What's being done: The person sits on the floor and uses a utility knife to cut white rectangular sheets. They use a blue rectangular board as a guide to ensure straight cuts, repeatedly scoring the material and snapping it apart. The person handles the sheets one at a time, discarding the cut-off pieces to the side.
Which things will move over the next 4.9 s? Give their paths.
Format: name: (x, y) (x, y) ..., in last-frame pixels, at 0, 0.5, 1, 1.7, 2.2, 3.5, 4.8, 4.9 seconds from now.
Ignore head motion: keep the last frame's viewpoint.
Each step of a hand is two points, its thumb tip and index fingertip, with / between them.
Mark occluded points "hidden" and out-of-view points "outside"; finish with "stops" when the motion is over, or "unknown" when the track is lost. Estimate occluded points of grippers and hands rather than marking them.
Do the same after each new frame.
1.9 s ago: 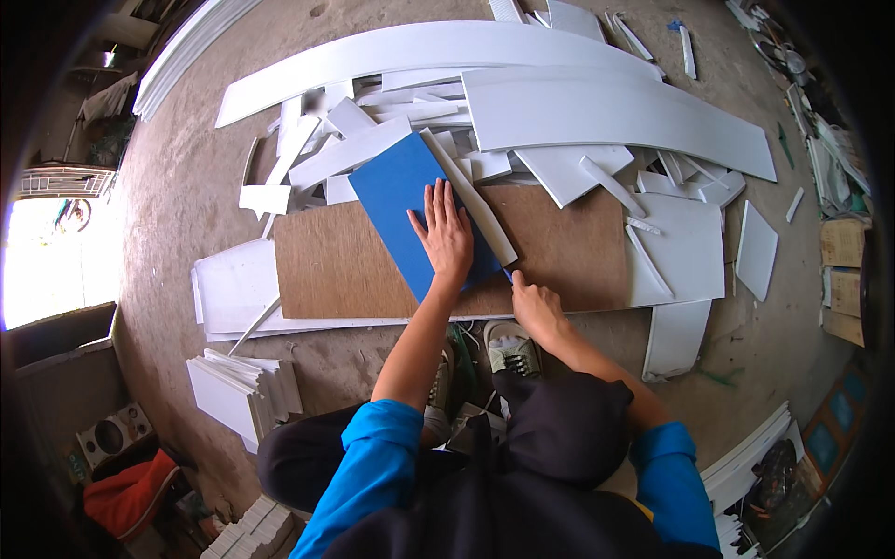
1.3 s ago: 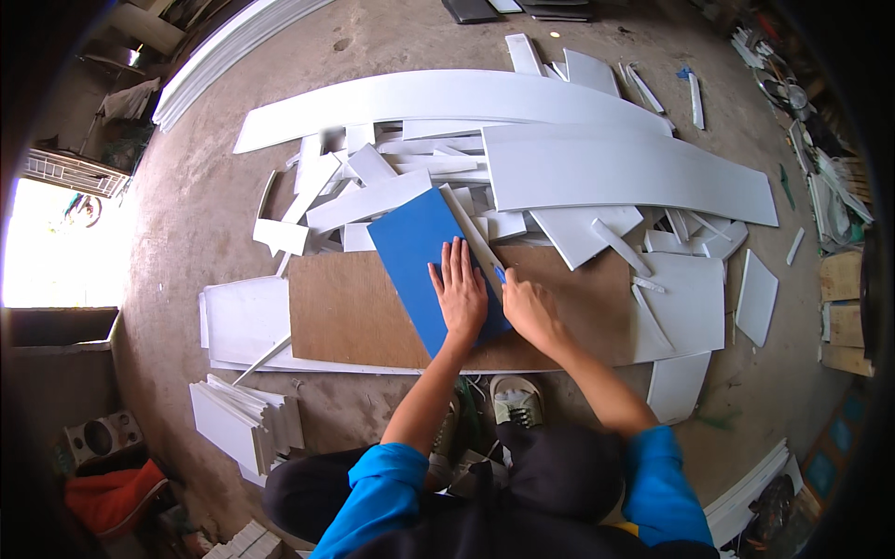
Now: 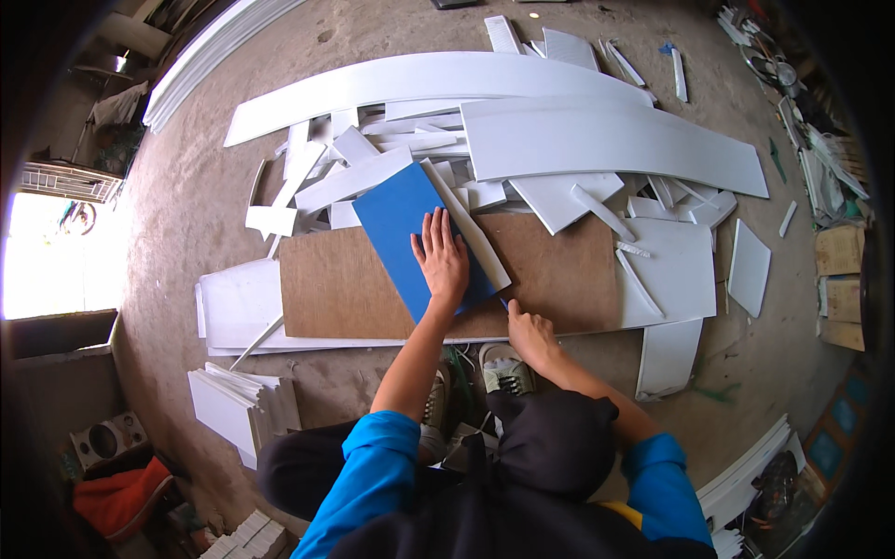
blue rectangular guide board: (417, 240) (423, 254) (426, 289) (426, 293) (431, 295) (234, 458) stops
blue utility knife: (505, 303) (506, 247) (441, 219) (487, 287) (520, 320) (506, 28) (524, 175) (506, 179)
small white rectangular sheet: (470, 231) (472, 250) (501, 303) (468, 256) (473, 272) (377, 132) (414, 268) (389, 262)
left hand: (457, 237)/(444, 213) (430, 194)/(411, 177) (423, 220)/(415, 214) (427, 217)/(418, 212) (418, 214)/(411, 213) (271, 162)/(259, 140) (402, 229)/(383, 191) (376, 226)/(358, 187)
right hand: (517, 321)/(519, 312) (510, 259)/(516, 260) (446, 229)/(455, 227) (497, 299)/(499, 295) (530, 332)/(540, 329) (425, 11)/(488, 0) (508, 192)/(521, 136) (495, 194)/(497, 140)

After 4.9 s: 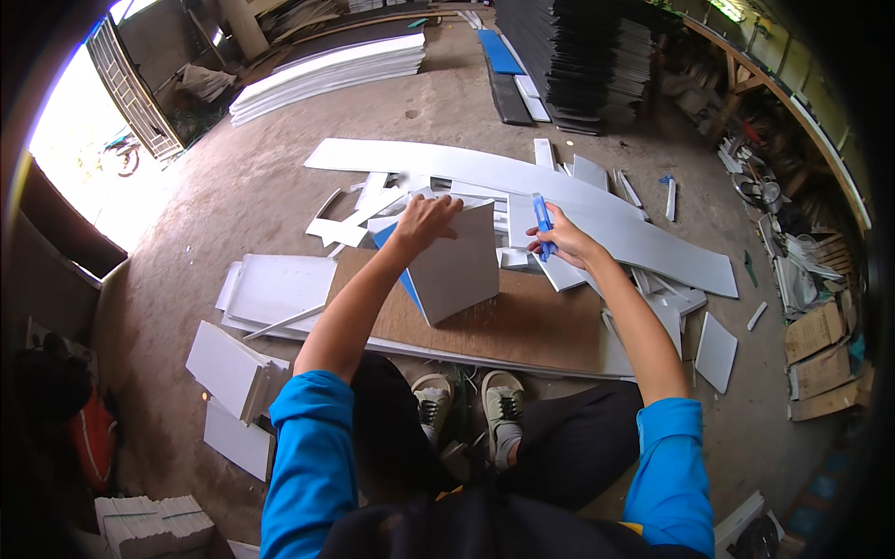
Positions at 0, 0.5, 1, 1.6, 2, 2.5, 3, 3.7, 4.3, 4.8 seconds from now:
blue utility knife: (543, 228) (540, 199) (543, 222) (536, 230) (532, 235) (532, 235) (531, 243) (519, 263) (512, 311) (517, 330)
small white rectangular sheet: (456, 263) (463, 263) (486, 256) stops
left hand: (454, 237)/(454, 207) (490, 230)/(484, 210) (511, 222)/(509, 204) (514, 219)/(510, 199) (513, 219)/(509, 202) (512, 217)/(506, 206) (508, 222)/(506, 208) (513, 223)/(508, 211) (514, 222)/(507, 211) (507, 211)/(497, 204)
right hand: (536, 232)/(541, 206) (543, 211)/(555, 215) (549, 236)/(557, 245) (541, 244)/(551, 252) (533, 249)/(546, 249) (532, 244)/(544, 250) (530, 252)/(541, 258) (519, 264)/(523, 268) (509, 313)/(517, 313) (514, 335)/(525, 332)

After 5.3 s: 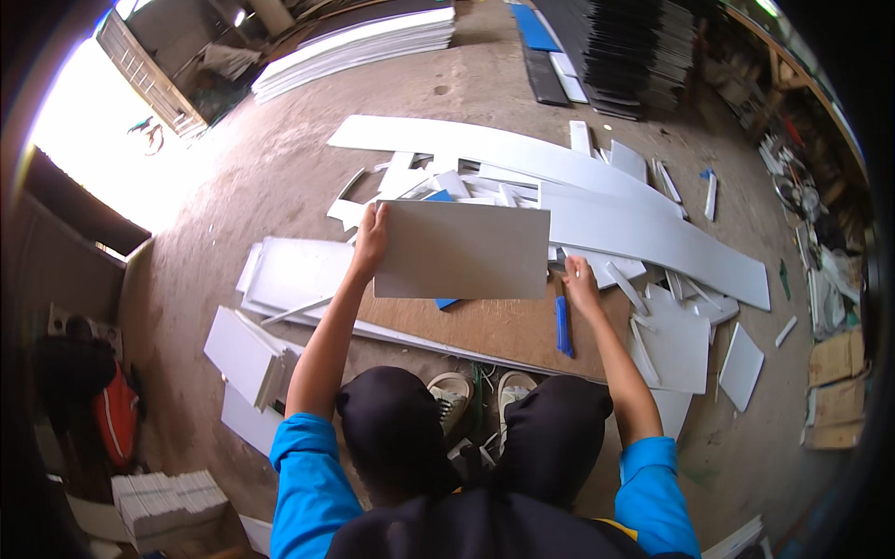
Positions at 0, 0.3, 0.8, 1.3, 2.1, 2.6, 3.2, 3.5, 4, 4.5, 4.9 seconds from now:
blue rectangular guide board: (441, 198) (441, 198) (441, 198) (441, 198) (441, 198) (441, 247) (440, 245) (521, 221) (651, 288) (689, 240) (498, 262)
blue utility knife: (562, 319) (562, 319) hidden hidden (560, 311) (597, 323) (603, 333) stops
small white rectangular sheet: (461, 250) (384, 292) (225, 321) (237, 354) stops
narrow white offcut strip: hidden hidden hidden (303, 311) (511, 216) stops
long wide white sheet: (657, 240) (657, 240) (657, 240) (657, 240) (657, 240) (657, 240) (657, 240) (657, 240) (622, 228) (593, 220) (555, 263)
left hand: (386, 208)/(391, 213) (300, 277)/(307, 276) (223, 399)/(232, 382) (256, 386)/(238, 390) (450, 337)/(445, 313) (451, 288)/(407, 281) (447, 273)/(426, 275) (532, 262)/(524, 258) (545, 238)/(530, 225) (497, 233)/(484, 203) (410, 308)/(404, 291)
right hand: (565, 261)/(568, 260) (464, 210)/(464, 204) (274, 294)/(281, 277) (317, 305)/(317, 299) (550, 322)/(566, 298) (593, 335)/(609, 313) (489, 289)/(500, 287) (566, 266)/(583, 260) (670, 341)/(689, 353) (704, 312)/(722, 320) (570, 269)/(587, 252)

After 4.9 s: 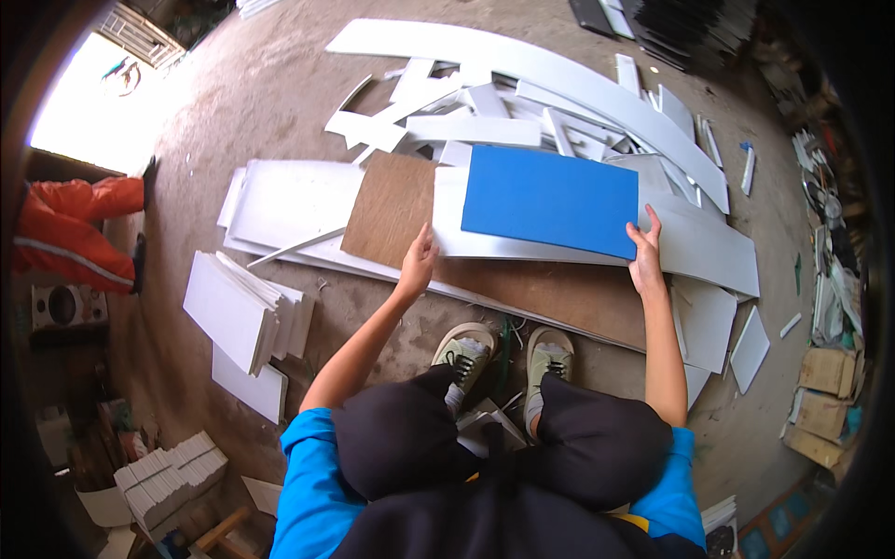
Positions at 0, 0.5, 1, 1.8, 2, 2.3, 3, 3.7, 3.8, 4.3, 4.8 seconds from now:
blue rectangular guide board: (551, 200) (520, 221) (519, 218) (526, 215) (522, 214) (529, 217) (545, 226) (524, 261) (521, 256) (527, 237) (525, 241)
blue utility knife: (654, 301) (654, 301) (654, 301) (649, 308) (663, 330) (683, 282) (738, 291) (670, 369) (670, 355) (690, 316) (623, 245)
long wide white sheet: (629, 221) (606, 211) (600, 208) (646, 229) (646, 229) (647, 231) (682, 225) (637, 305) (636, 293) (637, 254) (620, 245)
left hand: (440, 244)/(432, 222) (452, 239)/(447, 212) (452, 231)/(447, 205) (574, 274)/(590, 244) (566, 271)/(584, 237) (555, 267)/(579, 229) (570, 276)/(587, 233) (535, 316)/(566, 286) (539, 309)/(567, 279) (559, 290)/(577, 257) (453, 231)/(450, 211)
right hand: (636, 227)/(652, 209) (597, 234)/(618, 212) (590, 239)/(607, 215) (641, 318)/(659, 308) (667, 315)/(662, 316) (682, 261)/(687, 271) (734, 270)/(744, 278) (668, 351)/(673, 357) (670, 338)/(674, 344) (681, 302)/(688, 309) (599, 243)/(609, 243)

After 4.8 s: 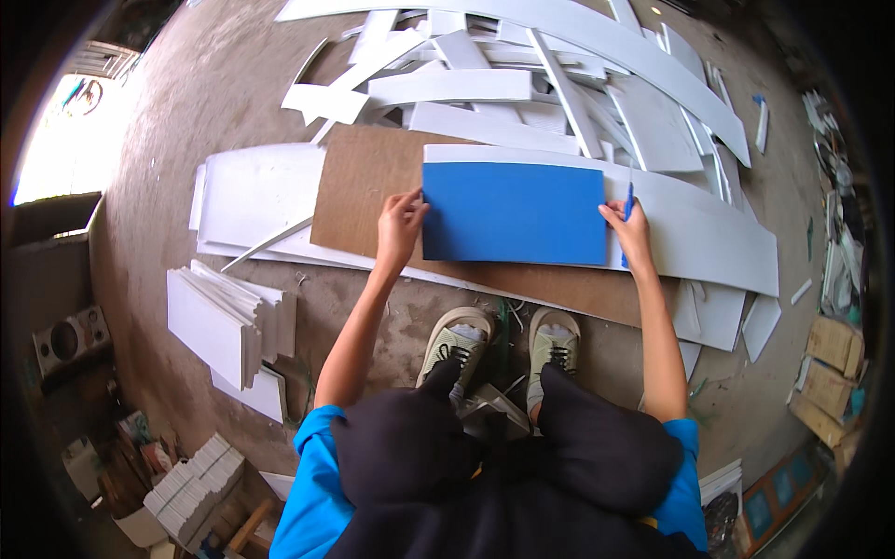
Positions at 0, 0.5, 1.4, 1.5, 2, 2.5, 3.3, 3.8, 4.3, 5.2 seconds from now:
left hand: (427, 208)/(421, 185) (437, 210)/(429, 183) (436, 218)/(420, 188) (451, 225)/(428, 190) (536, 267)/(543, 207) (556, 269)/(564, 209) (563, 263)/(557, 206) (458, 223)/(413, 195) (458, 223)/(433, 194) (435, 266)/(416, 239)
right hand: (600, 207)/(612, 206) (605, 208)/(620, 201) (601, 214)/(621, 201) (600, 213)/(620, 200) (590, 212)/(612, 200) (591, 214)/(612, 204) (581, 224)/(606, 208) (598, 229)/(619, 210) (600, 226)/(615, 212) (615, 221)/(619, 206)

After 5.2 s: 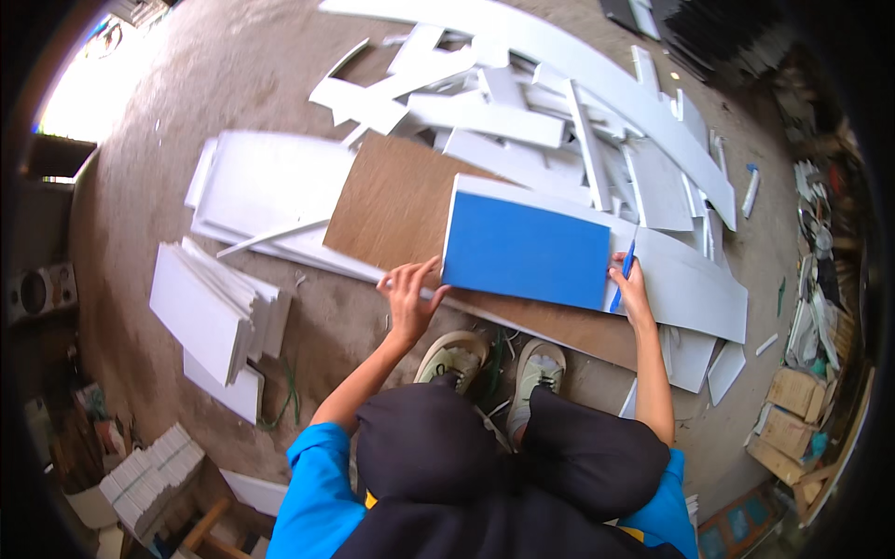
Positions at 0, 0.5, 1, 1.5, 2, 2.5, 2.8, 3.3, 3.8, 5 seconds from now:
blue utility knife: (625, 267) (632, 283) (614, 285) (594, 247) (589, 238) (581, 307) (577, 316) (585, 328) (593, 227) (589, 240)
left hand: (442, 287)/(431, 258) (561, 235)/(563, 206) (584, 227)/(588, 203) (585, 230)/(586, 207) (589, 226)/(583, 208) (589, 223)/(582, 206) stops
right hand: (608, 266)/(614, 253) (635, 284)/(620, 301) (611, 290)/(613, 276) (593, 265)/(601, 255) (591, 247)/(593, 248) (579, 316)/(582, 314) (574, 328)/(579, 327) (587, 330)/(593, 329) (593, 234)/(600, 233) (591, 248)/(591, 247)

